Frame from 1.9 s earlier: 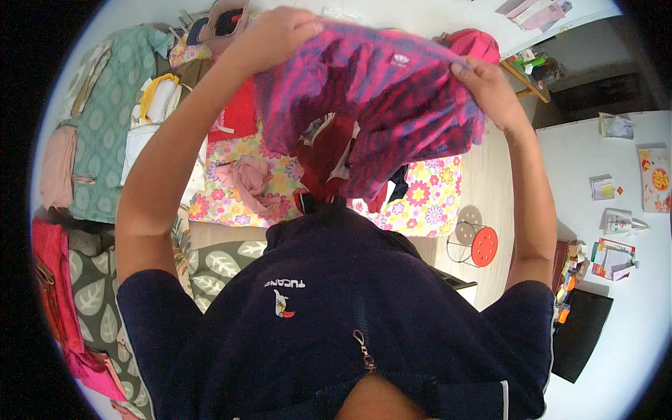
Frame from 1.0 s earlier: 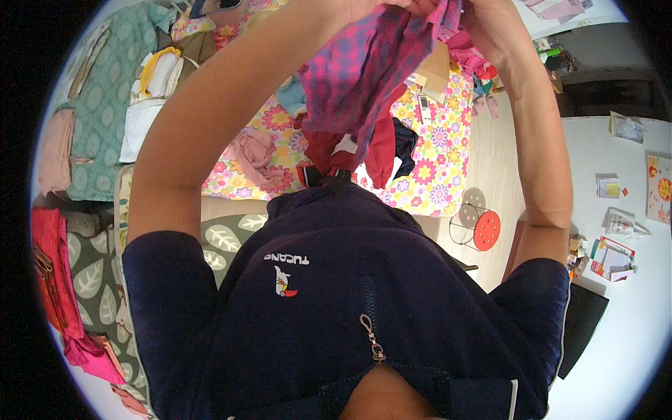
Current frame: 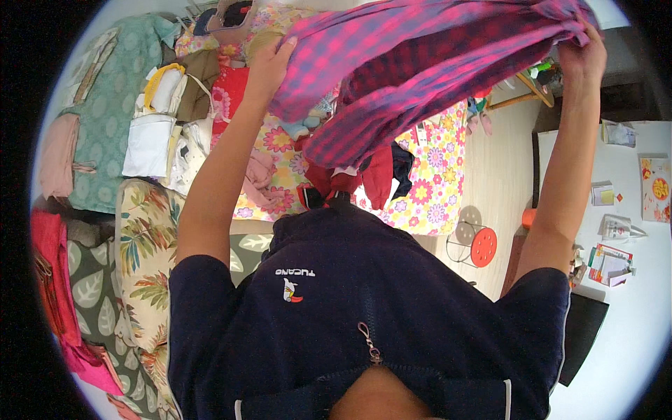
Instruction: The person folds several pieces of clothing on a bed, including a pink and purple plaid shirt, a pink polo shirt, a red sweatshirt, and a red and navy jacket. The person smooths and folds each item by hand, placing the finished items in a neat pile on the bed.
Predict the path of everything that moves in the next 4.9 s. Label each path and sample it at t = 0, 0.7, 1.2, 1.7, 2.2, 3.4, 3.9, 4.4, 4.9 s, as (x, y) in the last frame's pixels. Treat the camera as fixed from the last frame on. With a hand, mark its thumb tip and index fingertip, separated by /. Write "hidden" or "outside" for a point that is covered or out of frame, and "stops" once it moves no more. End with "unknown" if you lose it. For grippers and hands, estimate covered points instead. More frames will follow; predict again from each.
pink and purple plaid shirt: (415, 68) (444, 76) (448, 82) (392, 81) (336, 148) (277, 362) (241, 361) (224, 309) (245, 278)
left hand: (294, 38)/(295, 39) (288, 137)/(291, 120) (260, 132)/(258, 124) (168, 137)/(170, 117) (181, 288)/(172, 279) outside outside (220, 370)/(218, 366) (283, 316)/(281, 325)
right hand: (572, 15)/(566, 6) (596, 43)/(594, 33) (576, 34)/(570, 27) (516, 23)/(510, 15) (440, 6)/outside (285, 295)/(262, 279) (180, 316)/(181, 314) (169, 281)/(165, 267) (253, 236)/(249, 225)

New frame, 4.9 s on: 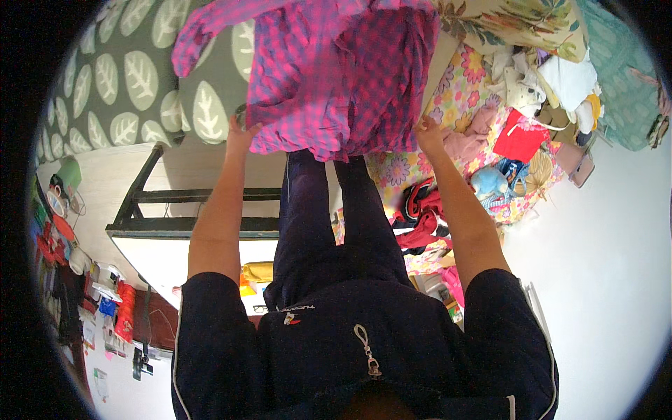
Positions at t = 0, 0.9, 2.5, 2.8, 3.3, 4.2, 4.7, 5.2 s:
pink and purple plaid shirt: (336, 73) (354, 79) (354, 79) (340, 70) (365, 68) (366, 65) (319, 60) (314, 64)
left hand: (255, 124)/(232, 114) (355, 93)/(351, 81) (310, 156)/(309, 154) (308, 119)/(304, 118) (378, 0)/outside outside (233, 35)/(232, 1) (208, 32)/(202, 23)
right hand: (413, 125)/(422, 117) (407, 138)/(418, 130) (538, 107)/(534, 111) (532, 82)/(536, 86) (500, 119)/(506, 116) (440, 64)/(439, 55) (380, 9)/(392, 3) outside

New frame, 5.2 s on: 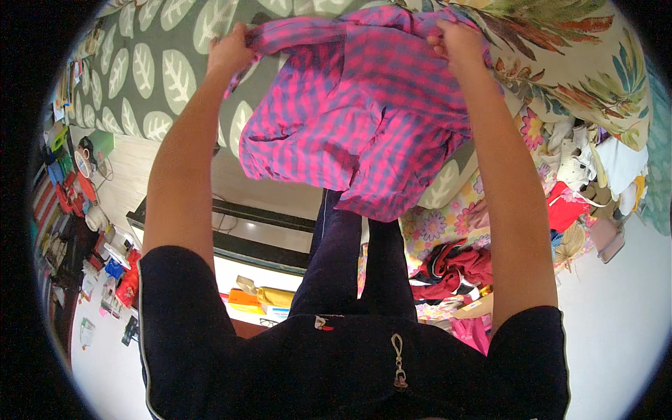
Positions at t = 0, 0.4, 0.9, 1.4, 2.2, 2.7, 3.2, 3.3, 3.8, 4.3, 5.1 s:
pink and purple plaid shirt: (362, 105) (362, 109) (371, 120) (374, 108) (351, 146) (353, 148) (352, 160) (353, 160) (344, 154) (359, 159) (385, 99)
left hand: (249, 46)/(243, 33) (204, 96)/(223, 95) (414, 128)/(418, 128) (407, 108)/(413, 108) (294, 99)/(297, 83) (291, 82)/(289, 84) (276, 108)/(273, 109) (278, 102)/(271, 102) (254, 108)/(233, 106) (273, 118)/(267, 110) (307, 87)/(306, 72)
right hand: (438, 21)/(438, 27) (454, 22)/(454, 21) (443, 20)/(441, 24) (459, 51)/(487, 43) (352, 228)/(348, 219) (419, 164)/(415, 163) (445, 164)/(429, 162) (442, 162)/(427, 162) (427, 169)/(442, 171) (435, 178)/(437, 171) (361, 146)/(373, 126)

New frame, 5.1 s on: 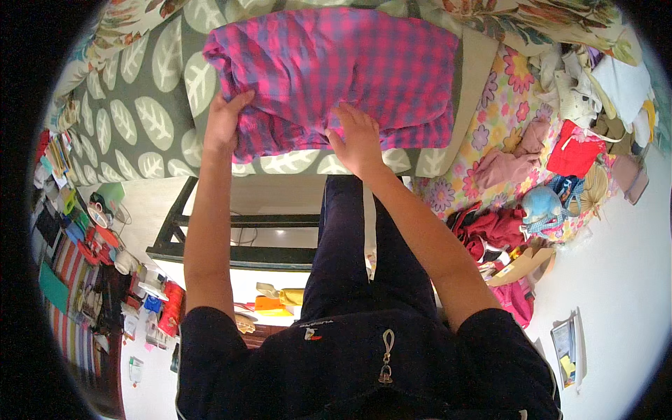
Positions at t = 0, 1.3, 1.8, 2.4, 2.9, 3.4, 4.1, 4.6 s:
pink and purple plaid shirt: (338, 79) (382, 81) (383, 86) stops
left hand: (254, 93)/(252, 79) (364, 88)/(341, 60) (353, 97)/(345, 92) (367, 73)/(335, 62) (349, 69)/(332, 64) (371, 70)/(375, 45) (362, 67)/(346, 63) (365, 81)/(352, 70)
right hand: (330, 132)/(338, 108) (429, 84)/(446, 82) (443, 63)/(435, 54) (431, 86)/(430, 81) (417, 82)/(424, 67) (406, 81)/(421, 68) (442, 73)/(428, 67) (478, 110)/(468, 99)

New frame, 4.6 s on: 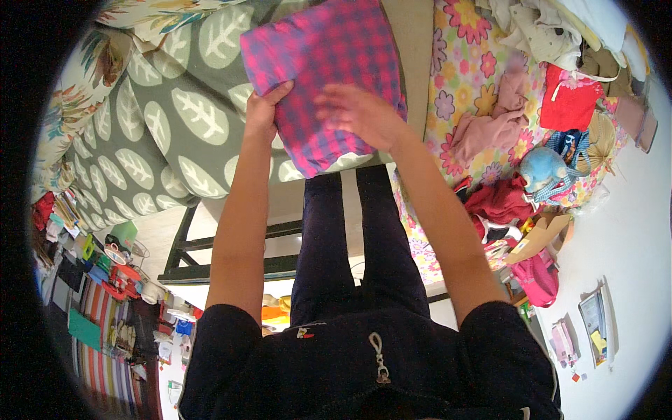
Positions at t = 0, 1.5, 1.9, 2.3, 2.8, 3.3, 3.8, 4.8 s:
pink and purple plaid shirt: (328, 82) (363, 223) (463, 238) (588, 140) hidden hidden hidden hidden
red sweatshirt with white stripes: (502, 208) (502, 208) (502, 208) (502, 208) (502, 208) (502, 208) (497, 214) (498, 231)
left hand: (290, 81)/(282, 73) (316, 244)/(313, 212) (454, 289)/(457, 227) unknown
right hand: (423, 73)/(410, 65) (425, 254)/(421, 227) (505, 295)/(505, 264) (604, 267)/(614, 236) (519, 124)/(515, 119) (413, 236)/(414, 229) (476, 222)/(469, 222) (460, 283)/(459, 271)

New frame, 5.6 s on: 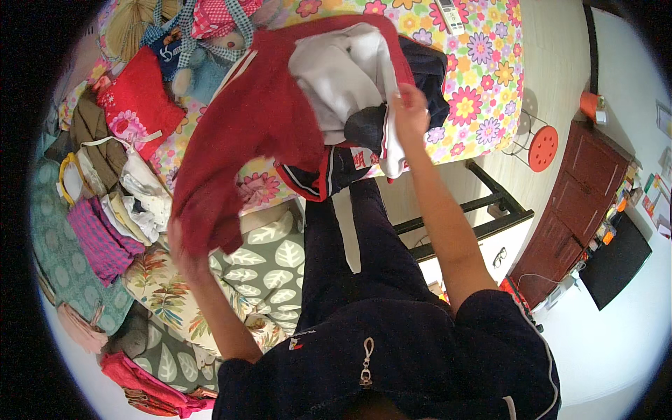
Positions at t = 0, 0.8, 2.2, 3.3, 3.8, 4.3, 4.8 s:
red sweatshirt with white stripes: (294, 105) (298, 127) (300, 115) (294, 114) stops
white T-shirt with red characters: (364, 159) (364, 159) (364, 159) (407, 59) (383, 40) (314, 87) (281, 141)
red and navy jacket: (427, 82) (427, 82) (467, 56) (459, 46) stops
left hand: (179, 223)/(178, 207) (229, 202)/(231, 193) (274, 134)/(263, 127) (315, 165)/(315, 162) (319, 154)/(327, 146) (278, 116)/(287, 93) (307, 137)/(304, 121)
right hand: (386, 101)/(398, 88) (382, 134)/(387, 123) (485, 74)/(491, 72) (427, 81)/(428, 87) (471, 47)/(461, 33) (410, 67)/(390, 53) (349, 119)/(346, 100)

